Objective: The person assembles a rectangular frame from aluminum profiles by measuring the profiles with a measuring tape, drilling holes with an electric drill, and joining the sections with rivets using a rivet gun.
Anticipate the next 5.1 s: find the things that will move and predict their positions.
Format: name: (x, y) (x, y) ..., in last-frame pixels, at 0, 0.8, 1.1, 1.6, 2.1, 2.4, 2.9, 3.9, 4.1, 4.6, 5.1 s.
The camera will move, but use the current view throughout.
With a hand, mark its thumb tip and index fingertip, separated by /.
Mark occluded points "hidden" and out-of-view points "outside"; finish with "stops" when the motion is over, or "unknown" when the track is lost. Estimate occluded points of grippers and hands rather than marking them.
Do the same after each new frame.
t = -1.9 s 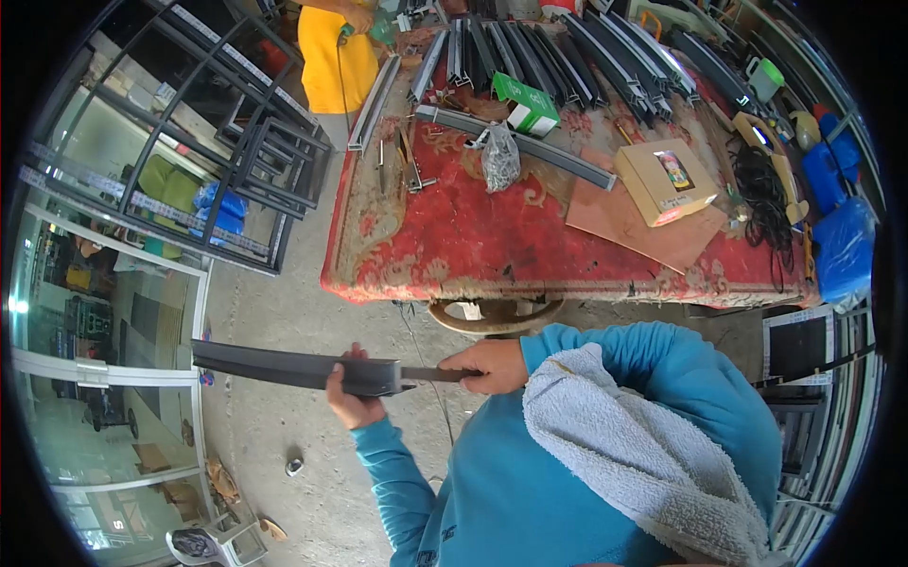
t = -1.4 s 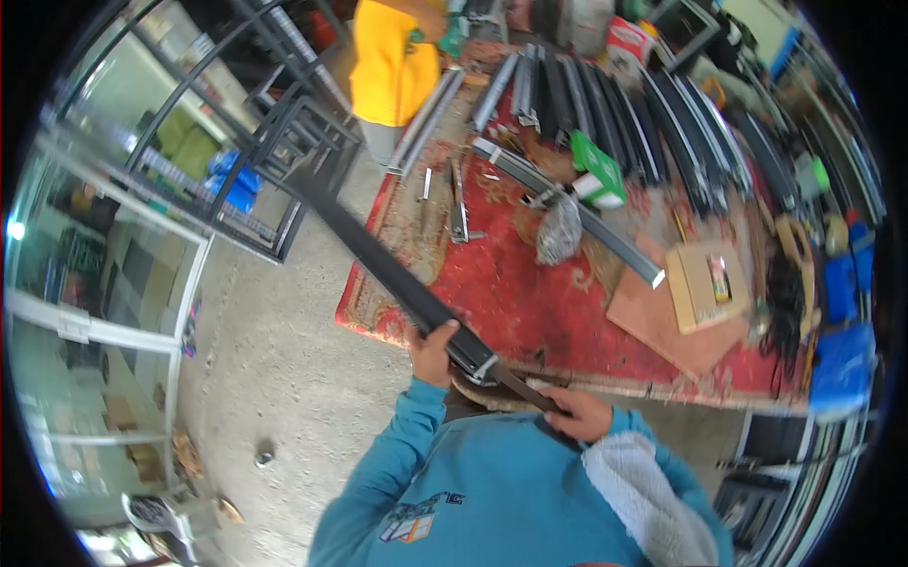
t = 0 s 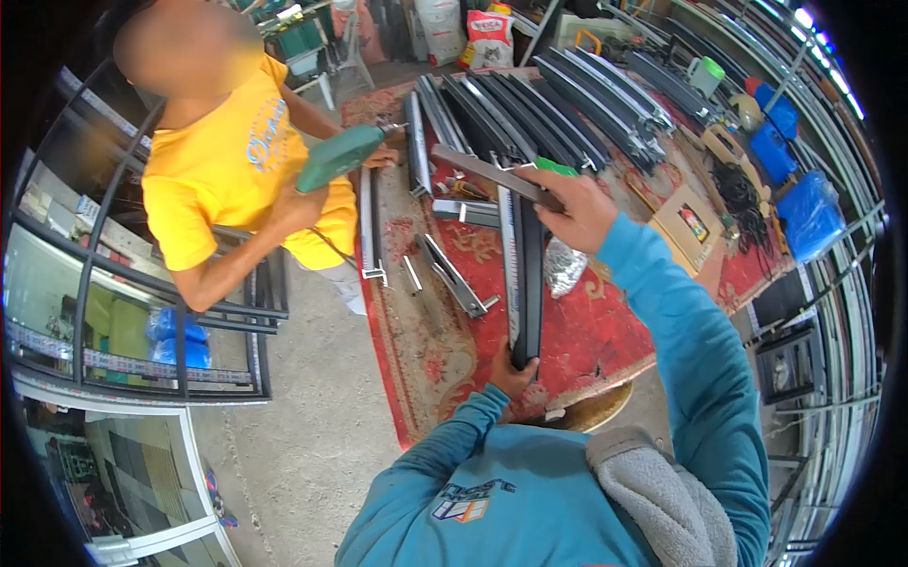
dark aluminum profile with corner brackets: (525, 276) (537, 272) (552, 245) (601, 323) (652, 330) (672, 335) (711, 326) (814, 383) (814, 408) (802, 488) (776, 543)
flat metal file with blue-black handle: (504, 179) (535, 177) (614, 255) (629, 418) (672, 444) (681, 440) (715, 447) (789, 448) (788, 459) (788, 534) outside
left hand: (535, 359)/(521, 340) (541, 357)/(529, 337) (552, 349)/(542, 322) (613, 329)/(611, 329) (660, 367)/(658, 363) (681, 368)/(676, 363) (710, 360)/(707, 359) (805, 401)/(802, 402) (806, 423)/(803, 425) (789, 482)/(789, 484) (782, 507)/(778, 512)
right hand: (544, 209)/(519, 170) (563, 215)/(551, 166) (610, 287)/(615, 260) (641, 450)/(636, 436) (675, 456)/(673, 445) (683, 460)/(681, 452) (715, 462)/(714, 452) (784, 461)/(784, 456) (786, 463)/(787, 460) (791, 528)/(787, 529) outside

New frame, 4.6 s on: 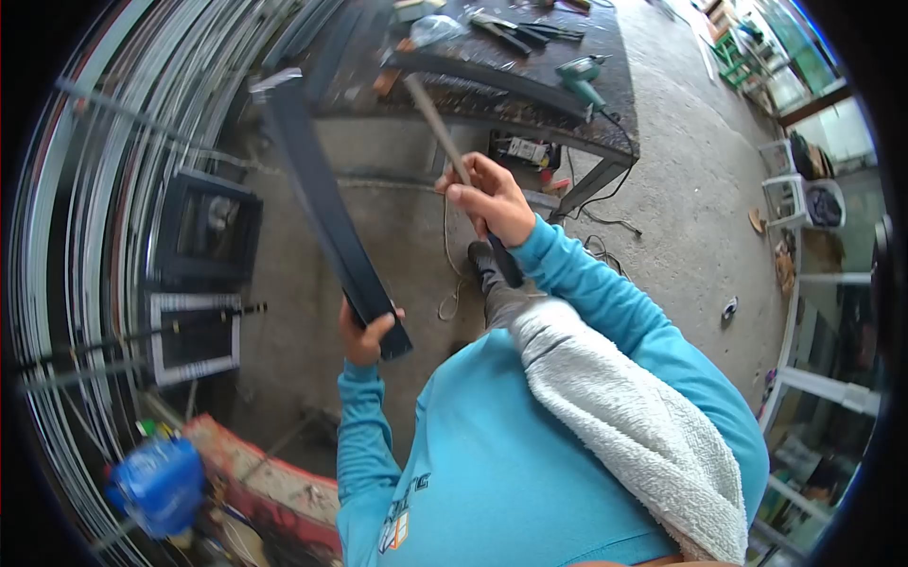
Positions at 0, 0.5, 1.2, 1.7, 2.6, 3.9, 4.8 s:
dark aluminum profile with corner brackets: (329, 220) (454, 111) outside outside outside outside outside
flat metal file with blue-black handle: (461, 173) (536, 81) (475, 23) (424, 27) (405, 17) (378, 9) (475, 40)
left hand: (388, 317)/(375, 289) (407, 226)/(409, 198) unknown
right hand: (450, 195)/(447, 180) (512, 31)/(499, 36) (466, 16)/(463, 22) (416, 28)/(420, 34) (401, 18)/(406, 21) (377, 17)/(382, 5) (484, 47)/(472, 31)

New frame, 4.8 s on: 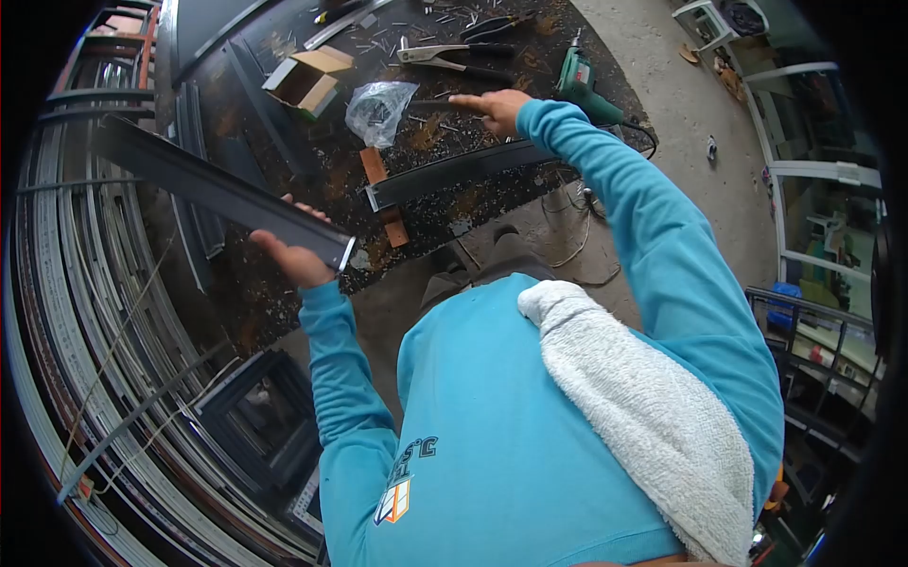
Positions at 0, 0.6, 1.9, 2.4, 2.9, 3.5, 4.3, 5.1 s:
dark aluminum profile with corner brackets: (220, 191) (246, 208) (269, 280) hidden hidden (324, 258) (356, 240) (370, 261)
flat metal file with blue-black handle: (454, 103) hidden (485, 66) stops
dark aluminum profile: (482, 164) hidden (512, 168) (534, 150) stops
green electric drill: (579, 82) hidden hidden hidden hidden (558, 164) (533, 161) (530, 149)
left hand: (250, 237)/(287, 198) (399, 202)/(369, 174) (412, 213)/(387, 191) unknown
right hand: (487, 118)/(452, 99) (346, 160)/(316, 149) (518, 174)/(491, 145) unknown

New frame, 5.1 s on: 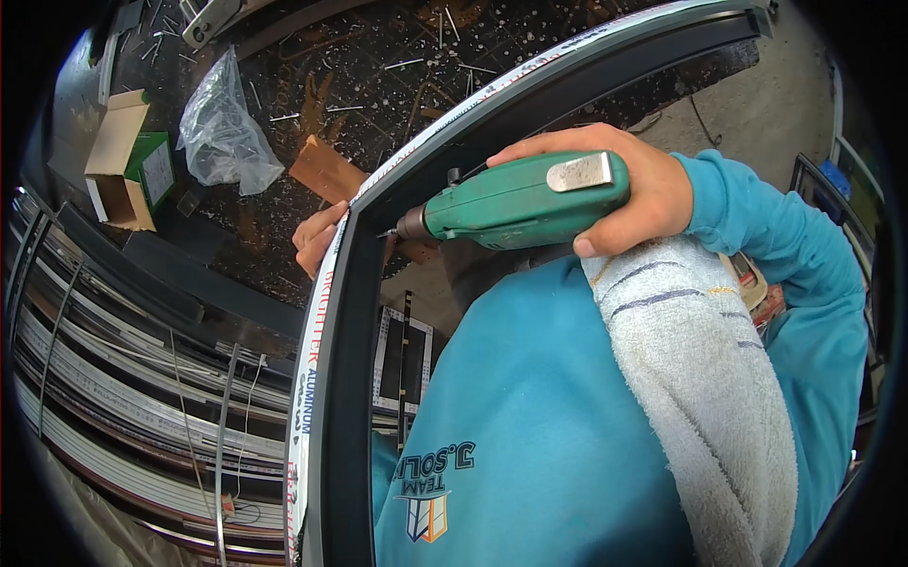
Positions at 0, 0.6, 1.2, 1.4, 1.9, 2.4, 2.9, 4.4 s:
dark aluminum profile with corner brackets: (340, 376) (337, 379) (340, 379) (342, 370) (333, 387) outside outside outside
green electric drill: (518, 201) (513, 213) (504, 224) (507, 196) (631, 150) outside outside outside
hand rivet gun with black grips: (220, 17) (220, 17) (220, 17) (220, 17) (220, 17) (220, 17) (210, 7) (684, 510)
left hand: (393, 227)/(334, 228) (395, 229)/(329, 228) (375, 232)/(335, 227) (372, 227)/(333, 224) (389, 229)/(332, 227) (387, 237)/(337, 231) (235, 147)/(231, 131) (525, 520)/(538, 510)
right hand: (592, 249)/(503, 178) (586, 260)/(496, 184) (577, 264)/(486, 185) (575, 245)/(487, 178) (754, 222)/(657, 127) unknown

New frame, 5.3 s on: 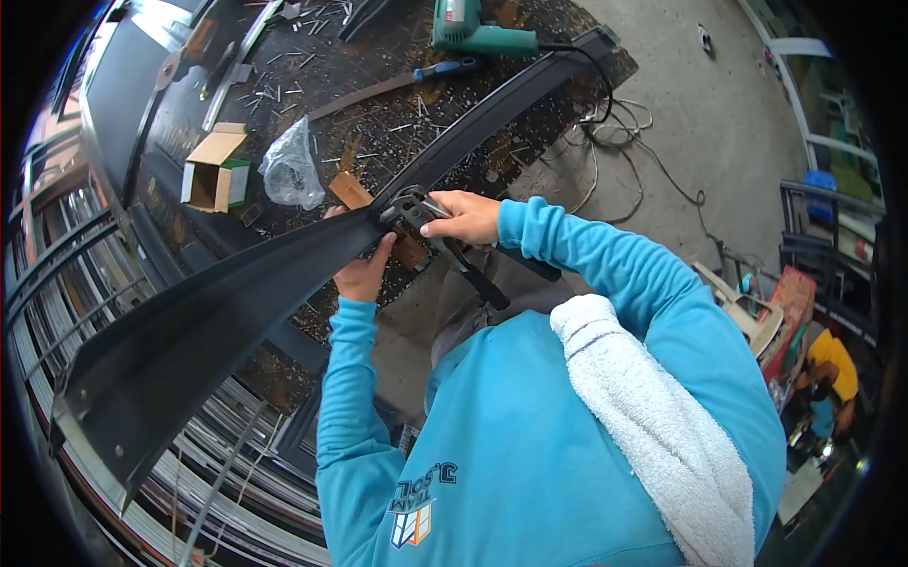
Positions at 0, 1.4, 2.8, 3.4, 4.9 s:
dark aluminum profile with corner brackets: (227, 315) (252, 357) (224, 341) (223, 307) (323, 345)
hand rivet gun with black grips: (457, 244) (457, 256) (449, 266) (458, 232) (377, 70)
left hand: (385, 236)/(359, 218) (383, 233)/(358, 207) (385, 236)/(366, 216) (391, 236)/(380, 221) (386, 233)/(352, 218)
right hand: (426, 232)/(431, 224) (533, 278)/(463, 300) (499, 294)/(445, 303) (480, 287)/(474, 288) (470, 56)/outside

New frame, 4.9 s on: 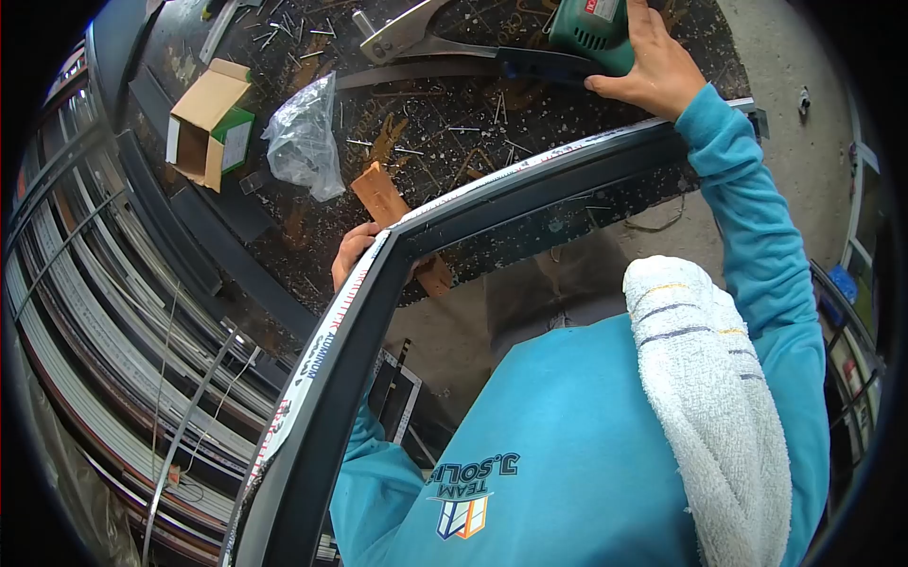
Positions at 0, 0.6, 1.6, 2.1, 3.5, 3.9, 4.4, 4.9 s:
dark aluminum profile with corner brackets: (329, 386) (345, 389) (307, 367) (299, 365) (290, 363) (247, 375) (225, 205) (225, 205)
green electric drill: (593, 28) (687, 53) (729, 343) (519, 264) (664, 75) (650, 106) (618, 169) (543, 291)
left hand: (414, 258)/(377, 238) (382, 262)/(368, 244) (409, 276)/(377, 253) (410, 269)/(368, 251) stops
right hand: (601, 80)/outside (712, 102)/(700, 13) (749, 411)/(766, 280) (569, 300)/(513, 234) (643, 4)/outside (587, 97)/(590, 74) unknown

